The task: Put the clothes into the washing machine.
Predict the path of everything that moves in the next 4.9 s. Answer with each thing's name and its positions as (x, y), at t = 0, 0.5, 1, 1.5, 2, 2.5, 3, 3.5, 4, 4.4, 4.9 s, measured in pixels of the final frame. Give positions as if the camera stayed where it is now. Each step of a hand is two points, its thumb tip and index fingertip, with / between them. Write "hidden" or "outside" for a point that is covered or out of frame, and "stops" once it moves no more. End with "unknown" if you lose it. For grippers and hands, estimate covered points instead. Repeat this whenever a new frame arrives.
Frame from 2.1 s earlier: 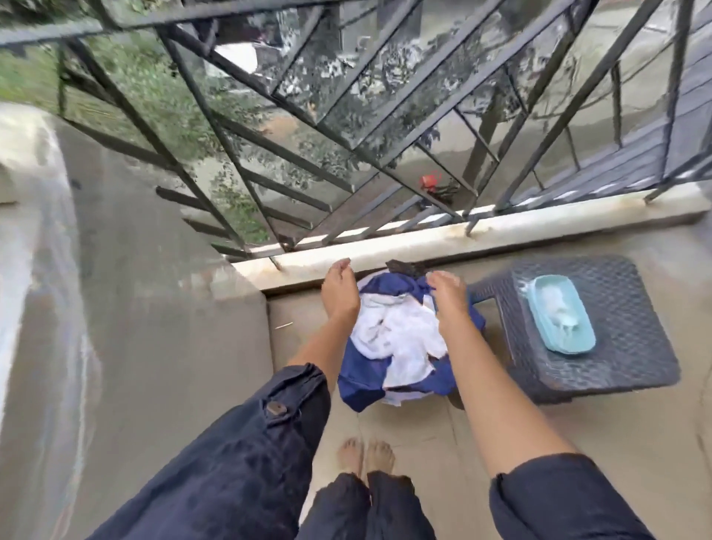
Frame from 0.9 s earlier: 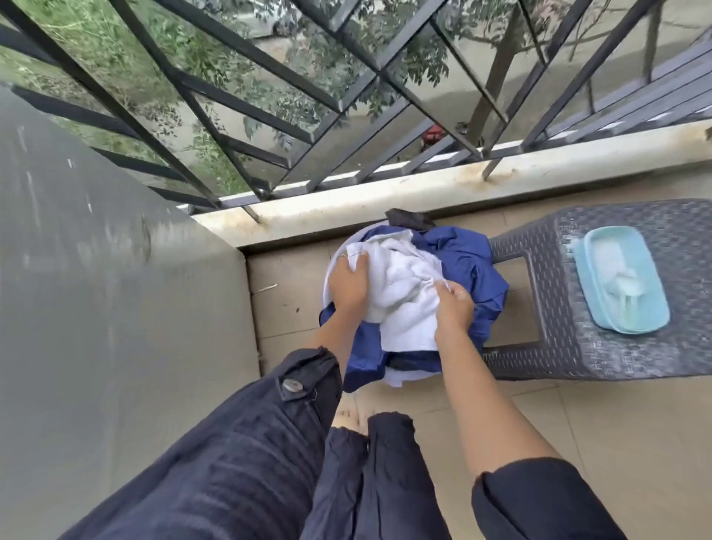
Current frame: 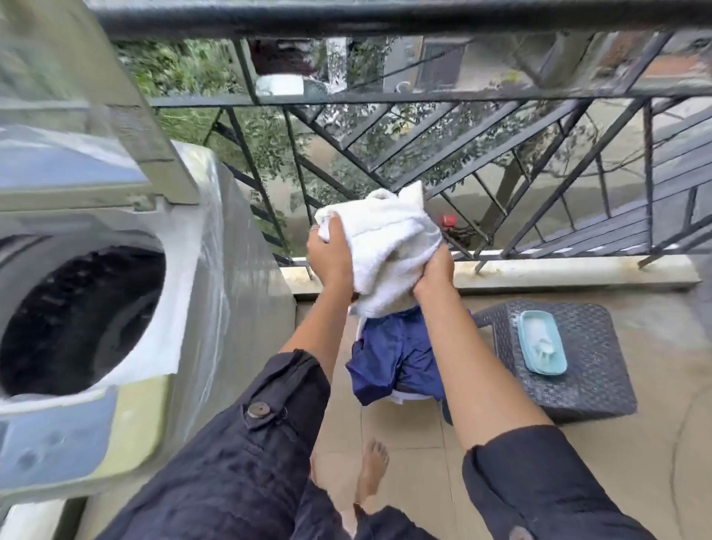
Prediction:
white towel: (382, 245) (202, 213) (32, 243) (42, 293) (81, 361) (81, 361) (81, 361) hidden hidden hidden hidden
blue garment: (395, 356) (395, 356) (395, 356) (395, 356) (395, 356) (395, 356) (395, 356) (395, 356) (415, 340) (410, 337) (411, 334)
left hand: (331, 215)/(338, 227) (118, 189)/(140, 203) outside outside outside (60, 262)/(65, 255) (257, 242)/(264, 238) (378, 276)/(379, 274) (391, 309)/(381, 306) (392, 338)/(366, 326) (395, 318)/(387, 322)
right hand: (423, 232)/(415, 234) (255, 176)/(235, 182) (43, 203)/(69, 212) (44, 246)/(36, 263) (75, 259)/(53, 276) (130, 241)/(109, 252) (321, 230)/(307, 239) (447, 271)/(438, 278) (429, 324)/(431, 328) (404, 343)/(433, 332) (429, 323)/(427, 328)

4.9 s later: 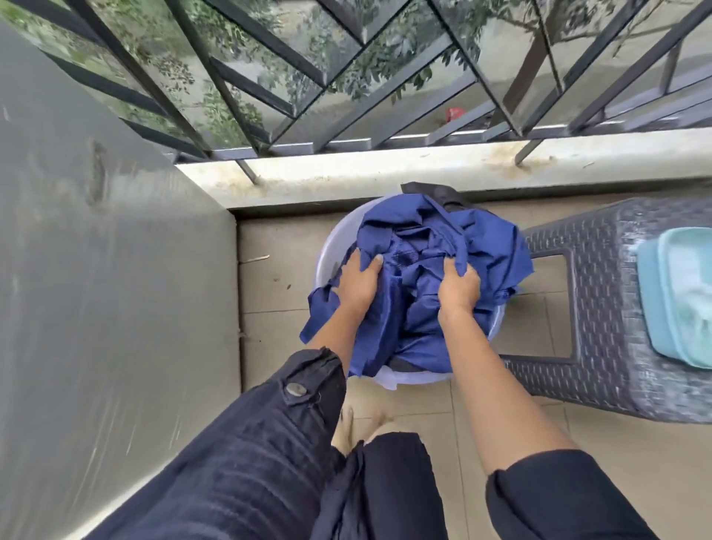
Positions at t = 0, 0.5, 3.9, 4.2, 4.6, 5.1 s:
blue garment: (414, 278) (419, 277) outside outside outside outside
left hand: (385, 251)/(372, 257) (388, 261)/(386, 268) unknown
right hand: (449, 259)/(443, 267) (404, 254)/(398, 273) unknown

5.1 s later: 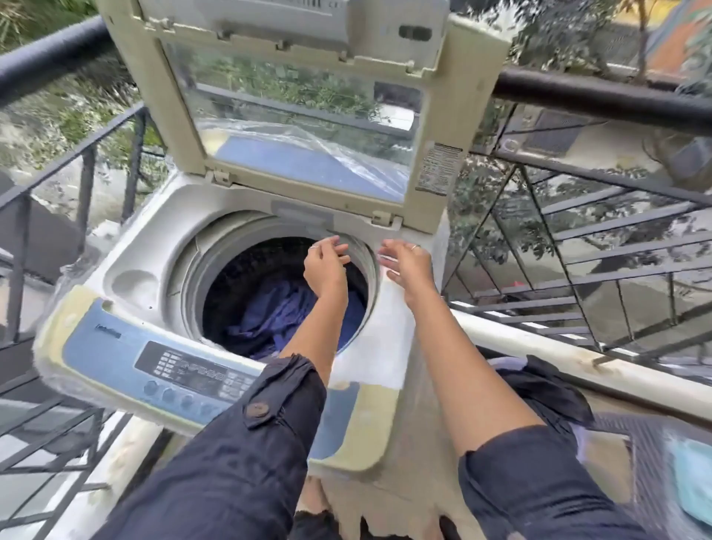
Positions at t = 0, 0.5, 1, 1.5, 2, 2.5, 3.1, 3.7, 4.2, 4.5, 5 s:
black garment: (547, 392) (547, 392) (547, 392) (530, 419) (519, 416) (544, 411) (597, 401) (683, 386) (636, 342) (533, 290) (326, 228)
left hand: (327, 246)/(341, 240) (485, 288)/(487, 281) (540, 345)/(531, 337) (510, 378)/(498, 369) (501, 393)/(494, 391) (521, 388)/(521, 392) (582, 368)/(577, 377) (648, 327)/(644, 350) (598, 271)/(596, 304) (493, 216)/(492, 247) (255, 153)/(234, 198)
right hand: (386, 242)/(385, 244) (553, 304)/(555, 309) (605, 372)/(603, 376) (538, 409)/(551, 416) (516, 425)/(532, 422) (566, 419)/(565, 420) (628, 395)/(614, 393) (692, 342)/(654, 340) (634, 288)/(611, 282) (535, 231)/(520, 225) (294, 170)/(290, 174)

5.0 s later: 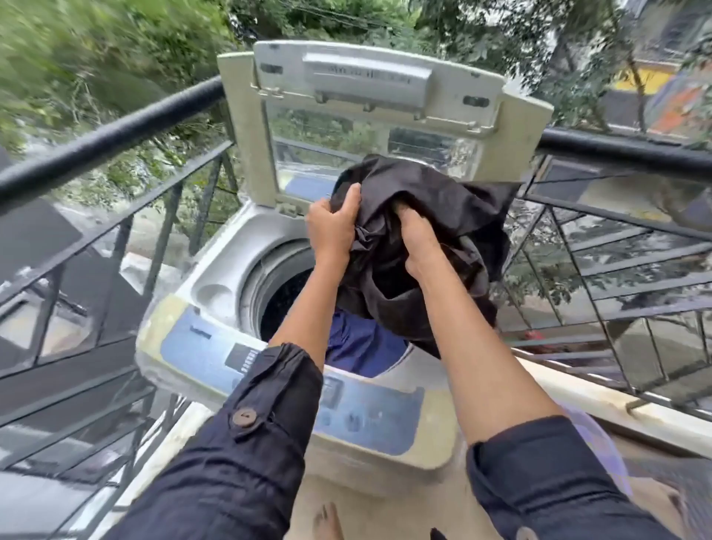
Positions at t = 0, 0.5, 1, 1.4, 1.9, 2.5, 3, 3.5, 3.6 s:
black garment: (417, 245) (338, 250) (355, 275) (344, 275) (328, 272) (310, 265) (306, 254) (320, 282) (322, 287)
left hand: (357, 186)/(342, 219) (290, 194)/(280, 222) (316, 249)/(302, 253) (286, 246)/(274, 240) (269, 248)/(259, 246) (257, 238)/(244, 254) (279, 262)/(297, 256) (309, 259)/(281, 273) (310, 260)/(283, 273)
right hand: (386, 200)/(377, 204) (329, 214)/(306, 213) (318, 269)/(309, 269) (384, 277)/(402, 290) (347, 287)/(347, 279) (309, 267)/(307, 265) (308, 256)/(337, 250) (364, 276)/(358, 283) (364, 275)/(359, 285)

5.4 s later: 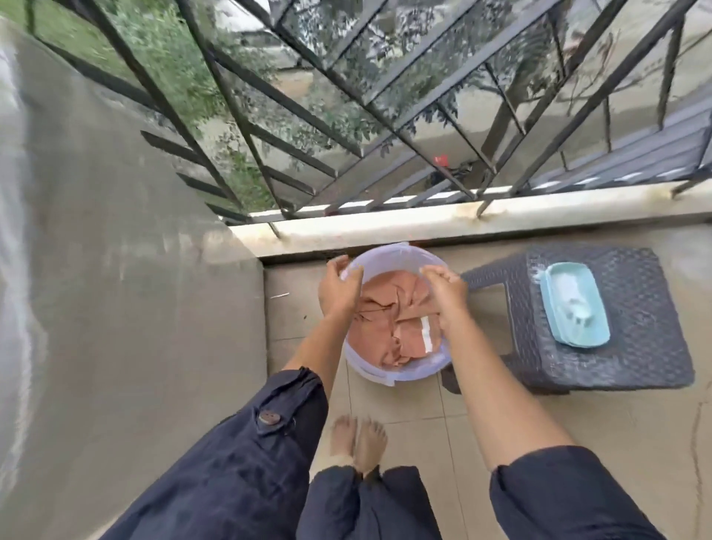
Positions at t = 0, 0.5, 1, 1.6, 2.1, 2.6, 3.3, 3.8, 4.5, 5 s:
peach garment: (395, 317) (394, 317) (391, 321) (396, 305) (408, 284) (386, 249) outside hidden outside outside
left hand: (362, 268)/(350, 260) (374, 294)/(360, 276) (381, 297)/(360, 293) (372, 289)/(370, 296) (373, 251)/(369, 263) (318, 210)/(299, 227) outside unknown
right hand: (418, 271)/(416, 274) (400, 291)/(428, 291) (376, 308)/(412, 307) (409, 308)/(413, 303) (431, 278)/(434, 272) (427, 220)/(440, 215) outside unknown

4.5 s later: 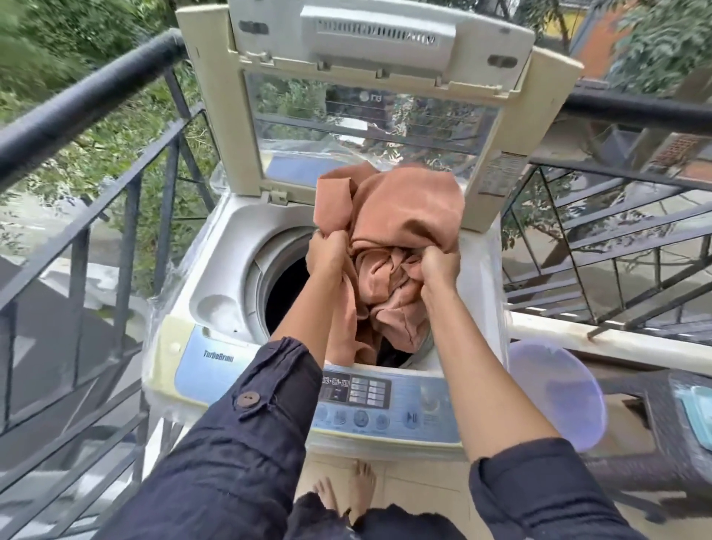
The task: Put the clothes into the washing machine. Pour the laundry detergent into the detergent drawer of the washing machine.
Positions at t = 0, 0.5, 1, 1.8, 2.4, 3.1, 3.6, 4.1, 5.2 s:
peach garment: (386, 256) (363, 293) (358, 308) (345, 314) stops
grey detergent drawer: (357, 225) (357, 225) (357, 225) (357, 225) (352, 225) (351, 229) (350, 231) (350, 229) (377, 241)
left hand: (345, 241)/(343, 238) (325, 277)/(315, 273) (322, 263)/(328, 261) (322, 229)/(335, 238) (318, 217)/(336, 230) (321, 219)/(335, 237) (326, 229)/(329, 236) (325, 241)/(332, 246) (459, 285)/(467, 280)
right hand: (424, 253)/(428, 231) (384, 293)/(394, 270) (415, 283)/(419, 286) (375, 239)/(372, 244) (375, 217)/(370, 235) (369, 231)/(367, 238) (366, 238)/(367, 247) (372, 242)/(372, 252) (491, 298)/(486, 292)

